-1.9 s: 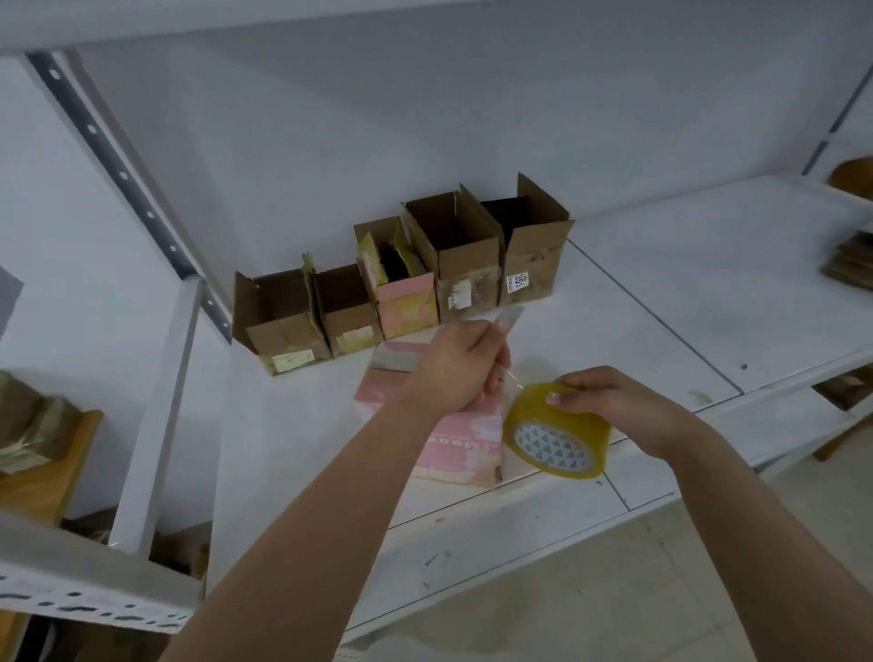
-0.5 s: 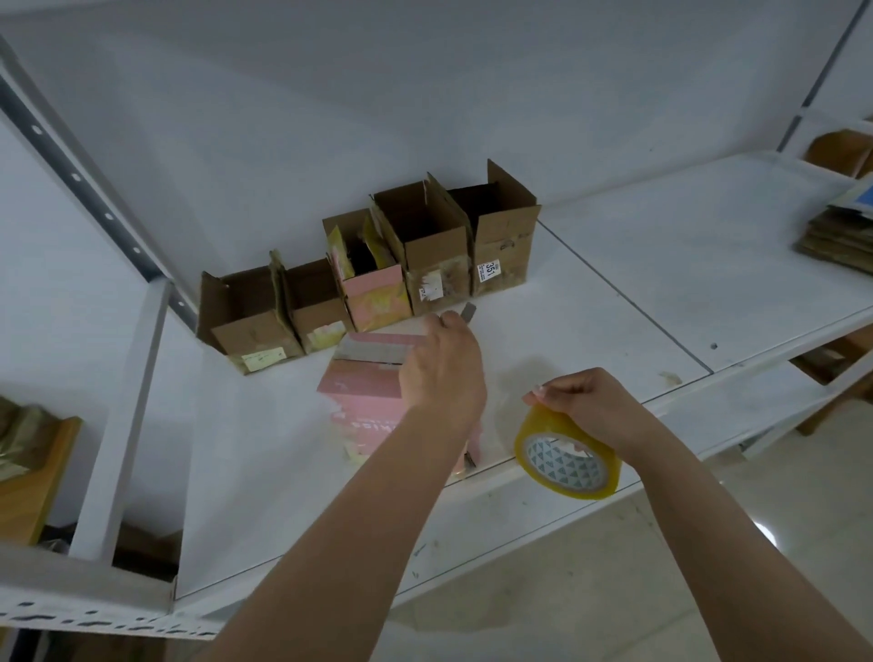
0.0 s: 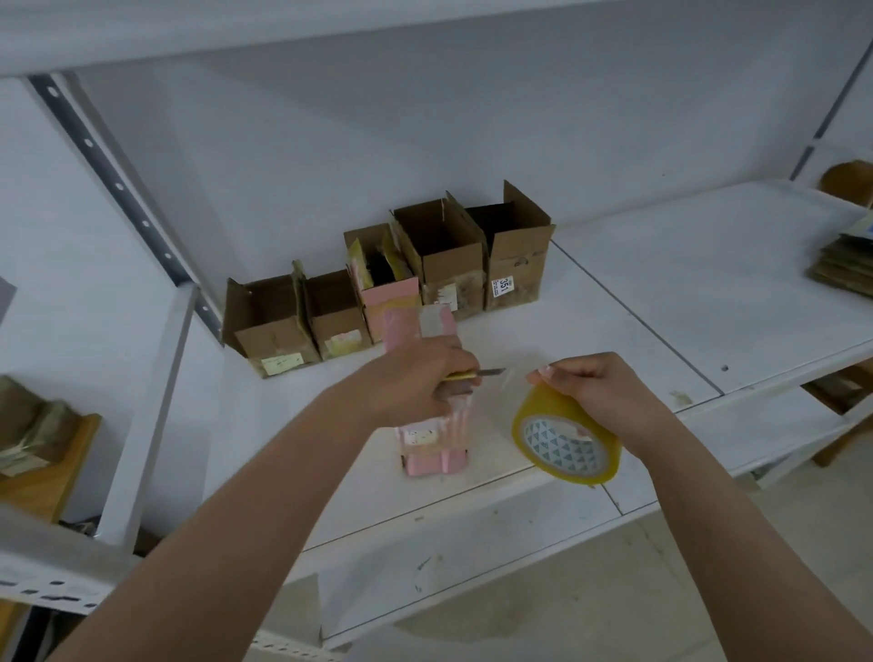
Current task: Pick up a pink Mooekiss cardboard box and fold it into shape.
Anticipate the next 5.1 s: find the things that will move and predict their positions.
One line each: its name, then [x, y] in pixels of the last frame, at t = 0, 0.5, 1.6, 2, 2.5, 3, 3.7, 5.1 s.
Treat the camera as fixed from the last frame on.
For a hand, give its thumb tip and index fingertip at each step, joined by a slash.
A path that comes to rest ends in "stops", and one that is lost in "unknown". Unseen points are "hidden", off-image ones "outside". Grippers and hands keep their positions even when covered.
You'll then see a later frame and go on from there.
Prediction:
yellow packing tape roll: [565, 435] [557, 425] [532, 419] [514, 434] [510, 434] [560, 429] [601, 453] [587, 433]
yellow utility knife: [471, 374] [458, 338] [339, 402] [375, 411] [459, 334] [482, 362] [465, 346] [473, 364]
left hand: [455, 400]/[475, 377] [522, 348]/[490, 368] [364, 390]/[363, 422] [384, 407]/[387, 450] [461, 328]/[459, 371] [478, 353]/[460, 393] [487, 349]/[462, 379] [474, 383]/[486, 342]
right hand: [538, 365]/[526, 377] [513, 346]/[501, 365] [469, 377]/[494, 385] [468, 380]/[487, 395] [482, 389]/[478, 394] [515, 385]/[506, 385] [553, 387]/[549, 395] [557, 360]/[546, 367]

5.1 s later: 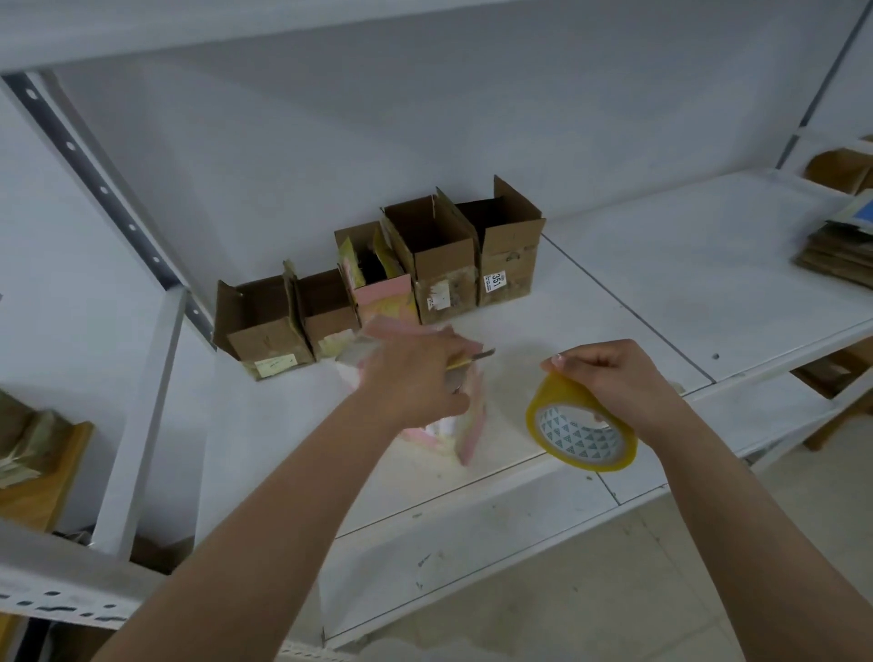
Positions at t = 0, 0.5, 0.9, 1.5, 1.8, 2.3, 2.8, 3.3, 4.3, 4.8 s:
pink Mooekiss cardboard box: [416, 392] [396, 386] [396, 386] [396, 386] [396, 386] [396, 386] [401, 388] [405, 398] stops
yellow packing tape roll: [581, 424] [533, 402] [525, 410] [553, 390] [537, 386] [499, 433] [495, 438] [509, 434] [544, 437] [527, 449]
yellow utility knife: [467, 360] [421, 338] [452, 327] [280, 380] [286, 394] [348, 425] [375, 296] [440, 325] [464, 337] [447, 334]
left hand: [467, 379]/[478, 337] [483, 325]/[456, 345] [497, 332]/[473, 354] [321, 366]/[315, 402] [322, 380]/[318, 415] [362, 409]/[374, 453] [381, 302]/[395, 344] [441, 322]/[438, 367] [468, 351]/[445, 373] [448, 372]/[436, 364]
right hand: [549, 354]/[539, 360] [494, 331]/[482, 340] [490, 339]/[477, 337] [493, 344]/[512, 348] [478, 352]/[500, 353] [451, 398]/[467, 401] [452, 397]/[468, 401] [472, 390]/[468, 389] [492, 383]/[490, 389] [480, 397]/[484, 403]

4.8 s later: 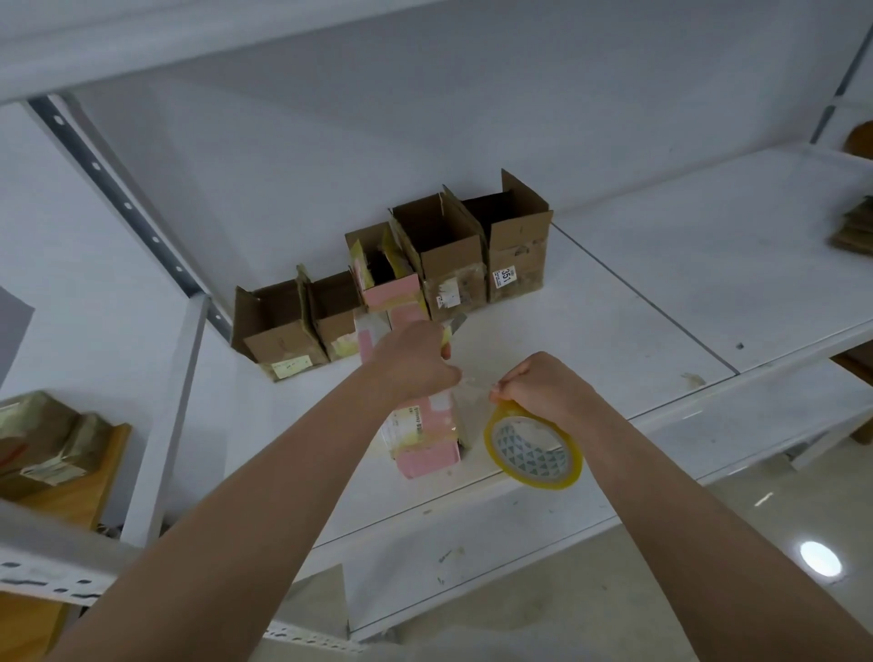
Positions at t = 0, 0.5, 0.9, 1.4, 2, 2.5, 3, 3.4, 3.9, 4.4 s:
pink Mooekiss cardboard box: [412, 399] [411, 398] [413, 401] [399, 398] [397, 391] [380, 378] [380, 378] [380, 378] [387, 385] [388, 388]
yellow packing tape roll: [533, 445] [541, 429] [546, 429] [549, 436] [542, 409] [510, 353] [542, 373] [521, 381] stops
yellow utility knife: [449, 332] [473, 356] [481, 373] [428, 330] [442, 318] [466, 312] [275, 373] [287, 423] [299, 478] [299, 478]
left hand: [453, 369]/[440, 362] [469, 353]/[445, 383] [468, 368]/[447, 386] [435, 350]/[423, 347] [490, 318]/[452, 330] [500, 319]/[501, 345] [288, 368]/[303, 378] [306, 412]/[299, 387] [383, 411]/[367, 376] [369, 430]/[362, 378]
right hand: [487, 394]/[492, 400] [493, 370]/[494, 380] [501, 366]/[497, 375] [512, 376]/[511, 387] [505, 346]/[500, 353] [503, 296]/[492, 302] [529, 386]/[527, 362] [465, 345]/[462, 323] [411, 404]/[411, 364] [416, 407]/[415, 369]

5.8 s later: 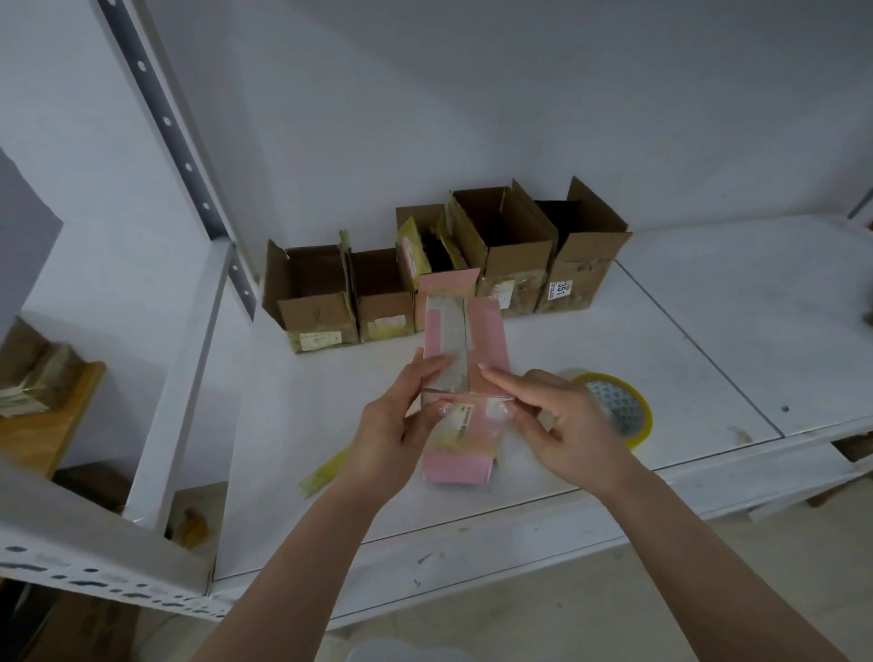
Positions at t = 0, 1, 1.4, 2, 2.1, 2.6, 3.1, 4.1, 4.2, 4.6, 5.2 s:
pink Mooekiss cardboard box: [464, 386] [482, 375] [491, 403] [484, 402] [482, 403] [487, 408] [489, 409] [495, 406] [494, 406] [498, 407] [449, 368]
left hand: [442, 400]/[448, 358] [516, 364]/[461, 271] [446, 375]/[546, 358] [480, 427]/[475, 382] [476, 428]/[476, 384] [463, 428]/[475, 391] [482, 427]/[481, 404] [494, 423]/[486, 395] [496, 421]/[494, 392] [501, 421]/[493, 391] [497, 384]/[488, 321]
right hand: [505, 404]/[486, 357] [605, 334]/[594, 320] [528, 354]/[521, 340] [499, 425]/[503, 375] [500, 426]/[507, 373] [503, 424]/[511, 370] [522, 424]/[523, 367] [528, 422]/[513, 373] [520, 416]/[508, 374] [535, 409]/[519, 361] [570, 422]/[554, 411]

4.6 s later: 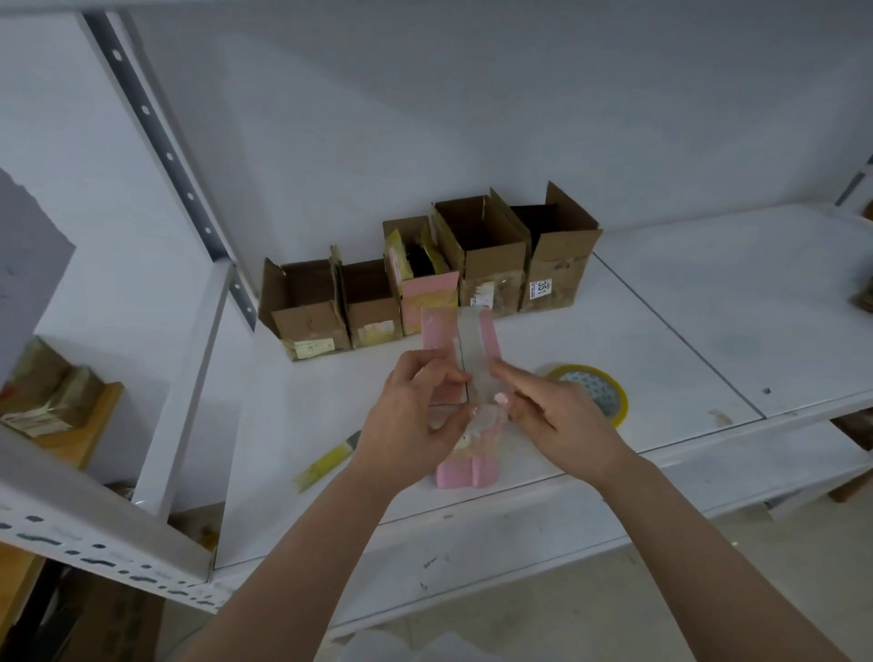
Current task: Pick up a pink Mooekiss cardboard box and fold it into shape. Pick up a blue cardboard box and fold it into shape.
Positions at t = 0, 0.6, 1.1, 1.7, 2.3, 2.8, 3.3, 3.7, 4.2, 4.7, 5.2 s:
pink Mooekiss cardboard box: [462, 392] [418, 363] [453, 360] [469, 399] [660, 279] [677, 299] [640, 268] [600, 246] stops
left hand: [470, 407]/[463, 380] [471, 376]/[460, 318] [392, 350]/[389, 317] [430, 379]/[423, 396] [561, 259]/[552, 265] [578, 265]/[565, 252] [558, 260]/[559, 255] [548, 265]/[556, 246] [583, 258]/[584, 241] [774, 342]/[775, 323] outside
right hand: [498, 392]/[485, 351] [543, 408]/[528, 400] [484, 410]/[486, 396] [471, 418]/[482, 405] [691, 309]/[687, 312] [725, 279]/[720, 304] [685, 243]/[680, 264] [621, 249]/[615, 255] [648, 274]/[658, 246] [823, 357]/[833, 340] outside

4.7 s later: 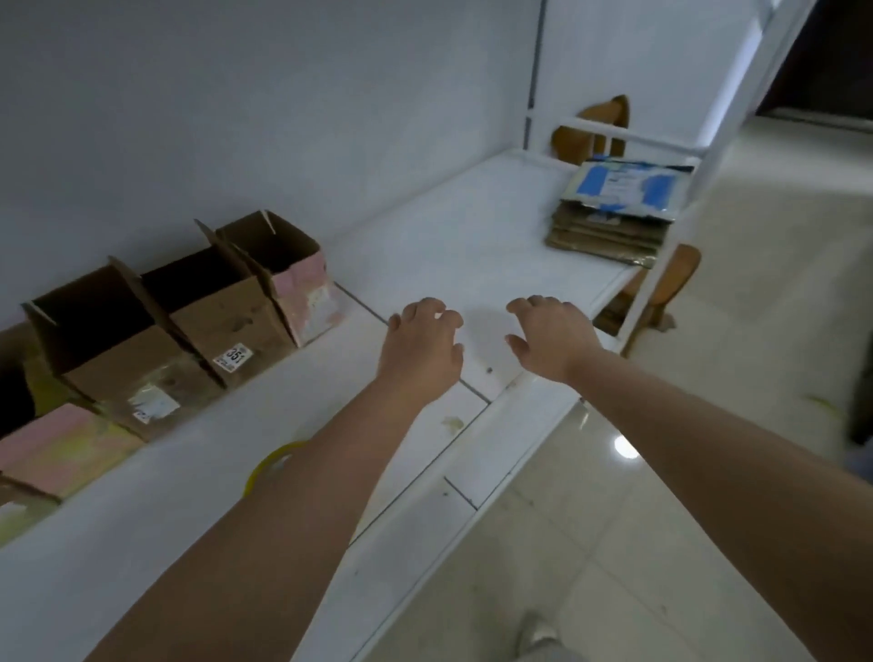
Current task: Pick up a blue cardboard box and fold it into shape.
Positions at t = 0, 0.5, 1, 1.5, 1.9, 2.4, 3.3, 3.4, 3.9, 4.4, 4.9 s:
blue and white cardboard box: [628, 188] [628, 188] [631, 183] [638, 162] [644, 114] [539, 193] [48, 491] [31, 539] [83, 612] [77, 653] [107, 628]
left hand: [457, 338]/[457, 314] [585, 266]/[580, 244] [615, 236]/[609, 220] [614, 227]/[608, 209] [642, 134]/[604, 147] [508, 185]/[514, 175] outside outside outside outside outside
right hand: [506, 330]/[512, 307] [641, 254]/[647, 242] [645, 228]/[648, 190] [675, 189]/[674, 153] [682, 160]/[685, 119] [598, 188]/[599, 176] [145, 347]/[129, 379] [91, 388]/[44, 452] [86, 526]/[97, 466] [136, 469]/[115, 522] [135, 520]/[116, 530]

